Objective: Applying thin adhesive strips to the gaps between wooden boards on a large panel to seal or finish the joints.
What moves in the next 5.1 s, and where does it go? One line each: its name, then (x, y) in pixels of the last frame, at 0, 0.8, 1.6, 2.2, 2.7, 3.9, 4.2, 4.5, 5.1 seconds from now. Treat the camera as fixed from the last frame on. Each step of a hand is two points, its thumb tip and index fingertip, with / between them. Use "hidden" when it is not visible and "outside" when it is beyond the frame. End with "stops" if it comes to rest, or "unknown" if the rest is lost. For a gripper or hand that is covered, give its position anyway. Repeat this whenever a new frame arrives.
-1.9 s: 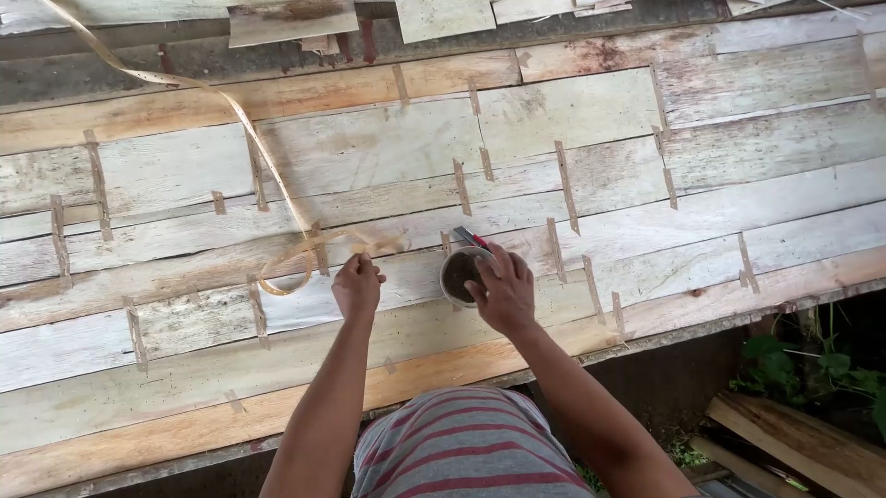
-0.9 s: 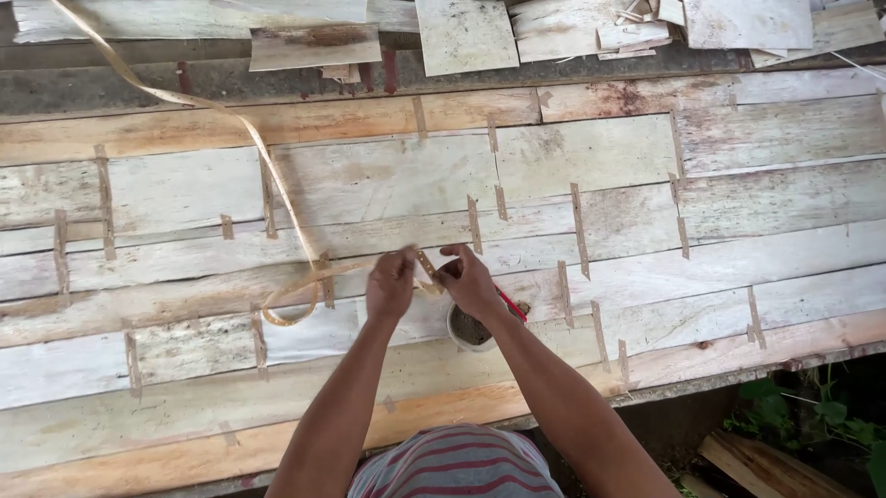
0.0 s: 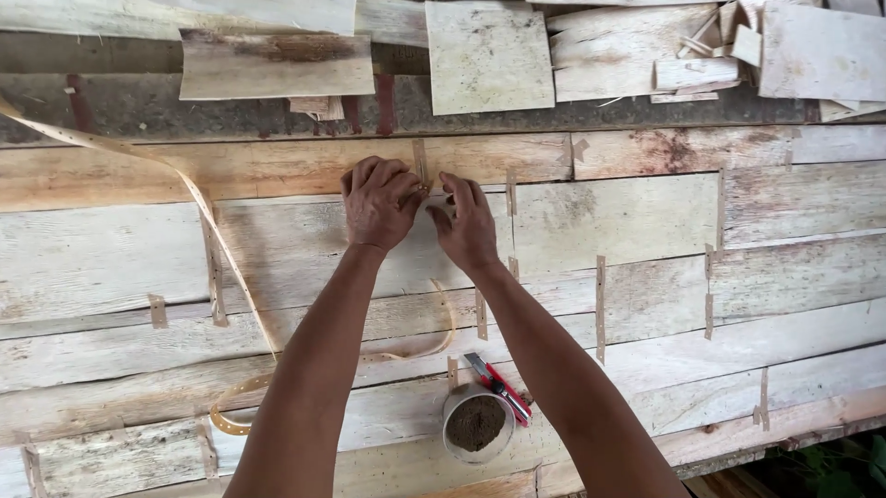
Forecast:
left hand: (424, 192)/(416, 185) (412, 181)/(413, 178) (413, 180)/(417, 178) (421, 196)/(426, 181) (408, 190)/(431, 189) (410, 198)/(408, 212) (407, 195)/(409, 202) (405, 200)/(422, 192) (412, 199)/(424, 197)
right hand: (431, 208)/(442, 174) (427, 207)/(430, 169) (433, 196)/(438, 159) (416, 199)/(428, 176) (443, 207)/(453, 176) (429, 186)/(448, 187) (426, 199)/(436, 197) (431, 220)/(440, 223) (432, 212)/(439, 224)

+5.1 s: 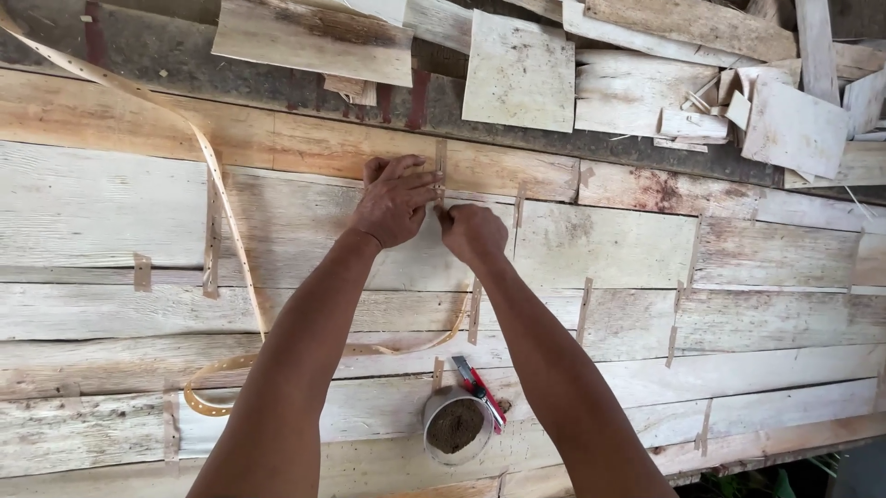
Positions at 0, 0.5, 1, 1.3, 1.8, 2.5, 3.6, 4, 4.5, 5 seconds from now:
left hand: (424, 200)/(436, 200) (422, 200)/(435, 198) (423, 198)/(432, 195) (428, 201)/(435, 198) (427, 223)/(437, 190) (426, 224)/(438, 190) (391, 236)/(390, 190) (240, 229)/(203, 178) (232, 234)/(208, 176) (228, 228)/(211, 173)
right hand: (444, 216)/(447, 229) (436, 211)/(449, 234) (445, 202)/(456, 223) (452, 205)/(458, 216) (447, 197)/(463, 214) (448, 227)/(460, 245) (436, 258)/(448, 262) (284, 239)/(272, 202) (259, 210)/(223, 170) (256, 227)/(216, 184)

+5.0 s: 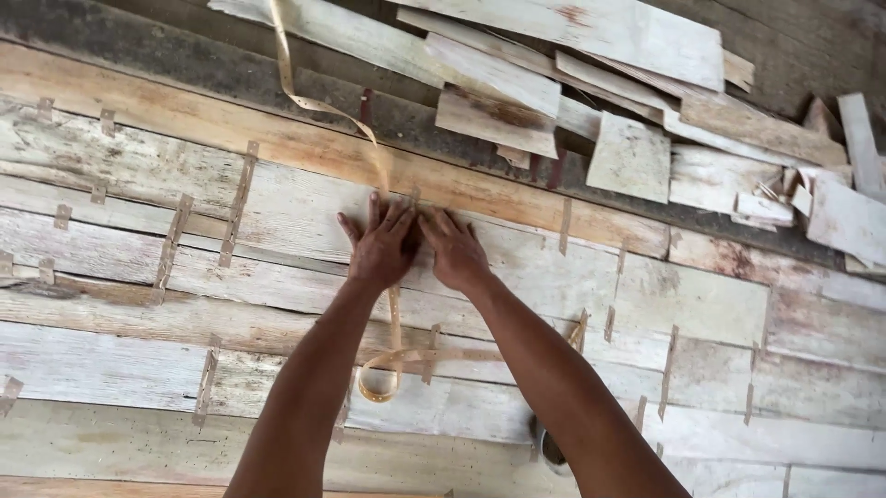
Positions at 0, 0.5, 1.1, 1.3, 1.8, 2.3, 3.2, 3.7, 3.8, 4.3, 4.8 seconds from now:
long perforated brown paper tape: (395, 304) (395, 304) (391, 315) (396, 348) (330, 359) (349, 377) (373, 400) (398, 437) (399, 439) (384, 419) (385, 431)
left hand: (415, 248)/(414, 208) (448, 376)/(458, 356) (458, 453)/(454, 448) outside/(461, 494) (399, 489)/(385, 473) (465, 456)/(461, 438) (549, 460)/(559, 443) (591, 471)/(589, 451) (587, 470)/(585, 448) (587, 447)/(581, 435) (581, 435)/(581, 435)
right hand: (438, 250)/(418, 216) (462, 394)/(458, 367) (487, 440)/(481, 423) (484, 451)/(472, 441) (496, 463)/(488, 458) (481, 490)/(475, 493) outside outside/(603, 484) outside/(612, 483) (604, 487)/(596, 478) (602, 487)/(599, 479)

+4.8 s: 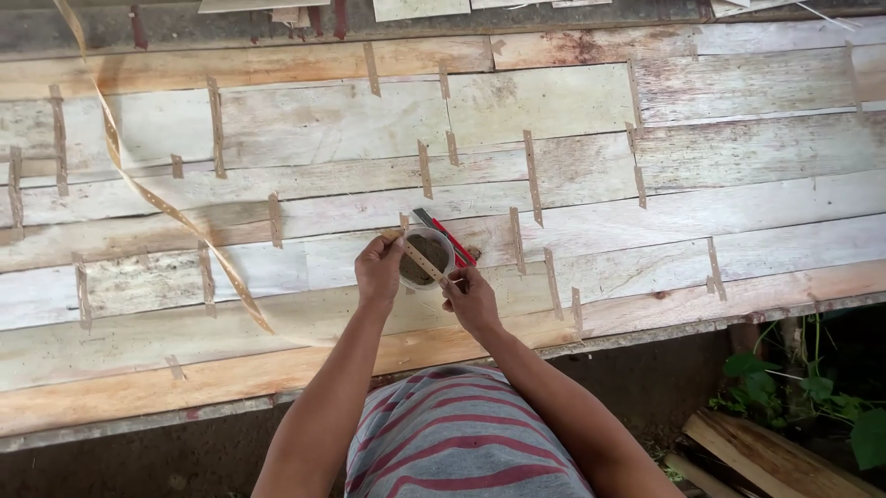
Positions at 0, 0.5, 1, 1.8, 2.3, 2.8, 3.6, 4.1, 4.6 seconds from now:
long perforated brown paper tape: (242, 293) (234, 287) (236, 290) (236, 285) (239, 282) (330, 287) (342, 260) (348, 227) (335, 182)
left hand: (402, 236)/(405, 238) (415, 264)/(411, 235) (435, 297)/(439, 257) (434, 293)/(438, 259) (436, 284)/(440, 258) (454, 293)/(445, 257) (498, 168)/(487, 161) (505, 101)/(500, 99) (493, 50)/(493, 48)
right hand: (442, 280)/(449, 279) (443, 271)/(452, 271) (441, 271)/(450, 271) (439, 272)/(439, 290) (464, 291)/(465, 307) (527, 274)/(510, 291) (529, 243)/(520, 258) (521, 185)/(514, 202) (505, 118)/(497, 137)

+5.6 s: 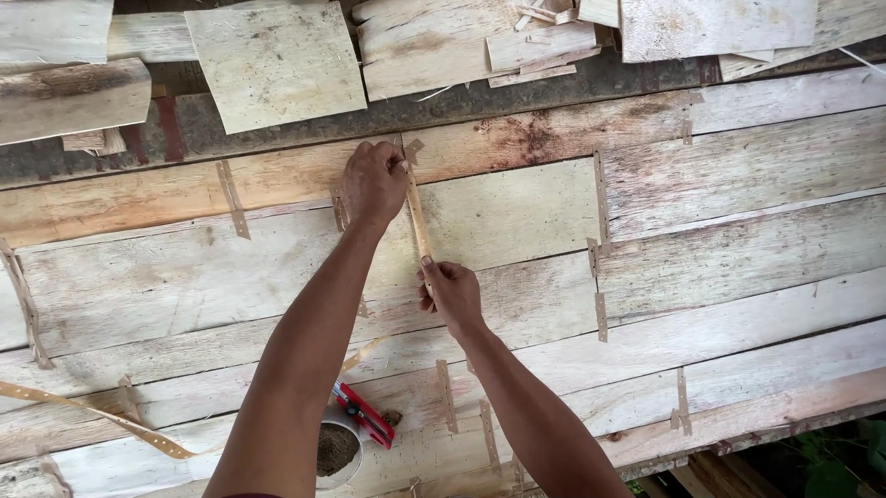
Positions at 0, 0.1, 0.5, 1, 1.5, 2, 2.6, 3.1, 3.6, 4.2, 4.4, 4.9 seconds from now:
long perforated brown paper tape: (166, 445) (167, 445) (168, 445) (166, 448) (172, 434) (423, 237) (222, 395) (234, 386) (214, 385) (198, 416) (194, 419) (186, 418)
left hand: (404, 167)/(400, 166) (404, 166)/(400, 166) (403, 165)/(399, 164) (393, 160)/(401, 158) (486, 171)/(471, 108) (478, 161)/(465, 106) (492, 180)/(474, 113) (488, 185)/(474, 114) (485, 186)/(473, 117) (393, 126)/(376, 87) (425, 206)/(410, 163) (431, 231)/(417, 185)
right hand: (423, 258)/(417, 278) (423, 257)/(417, 277) (418, 260)/(415, 279) (419, 262)/(414, 281) (419, 258)/(416, 280) (417, 253)/(418, 281) (425, 252)/(424, 280) (433, 254)/(431, 274) (438, 268)/(441, 286) (444, 258)/(437, 278) stops

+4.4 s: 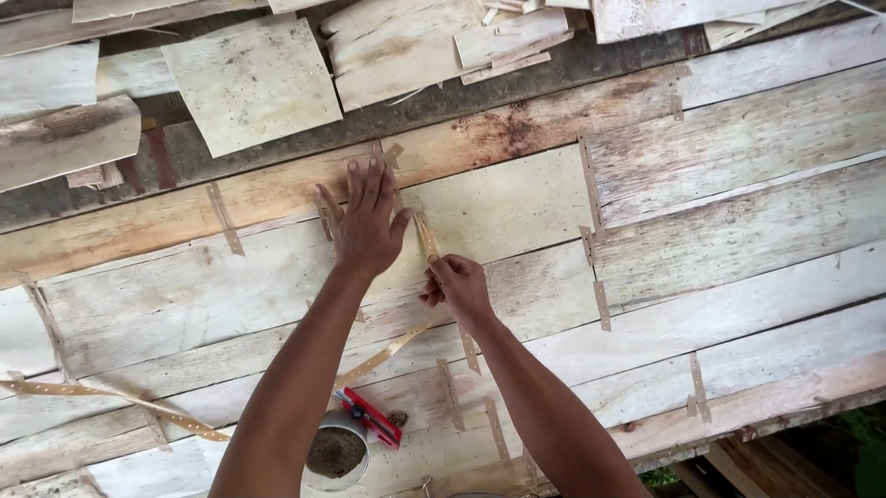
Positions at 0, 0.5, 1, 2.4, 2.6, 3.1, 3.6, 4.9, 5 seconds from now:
long perforated brown paper tape: (197, 427) (190, 427) (193, 436) (191, 452) (182, 451) (185, 453) (189, 456) (185, 466) (184, 468)
left hand: (410, 208)/(391, 166) (420, 231)/(403, 188) (418, 229)/(399, 177) (417, 255)/(404, 205) (416, 259)/(405, 205) (432, 235)/(405, 184) (435, 234)/(402, 182) (427, 277)/(401, 222) (426, 288)/(403, 238)

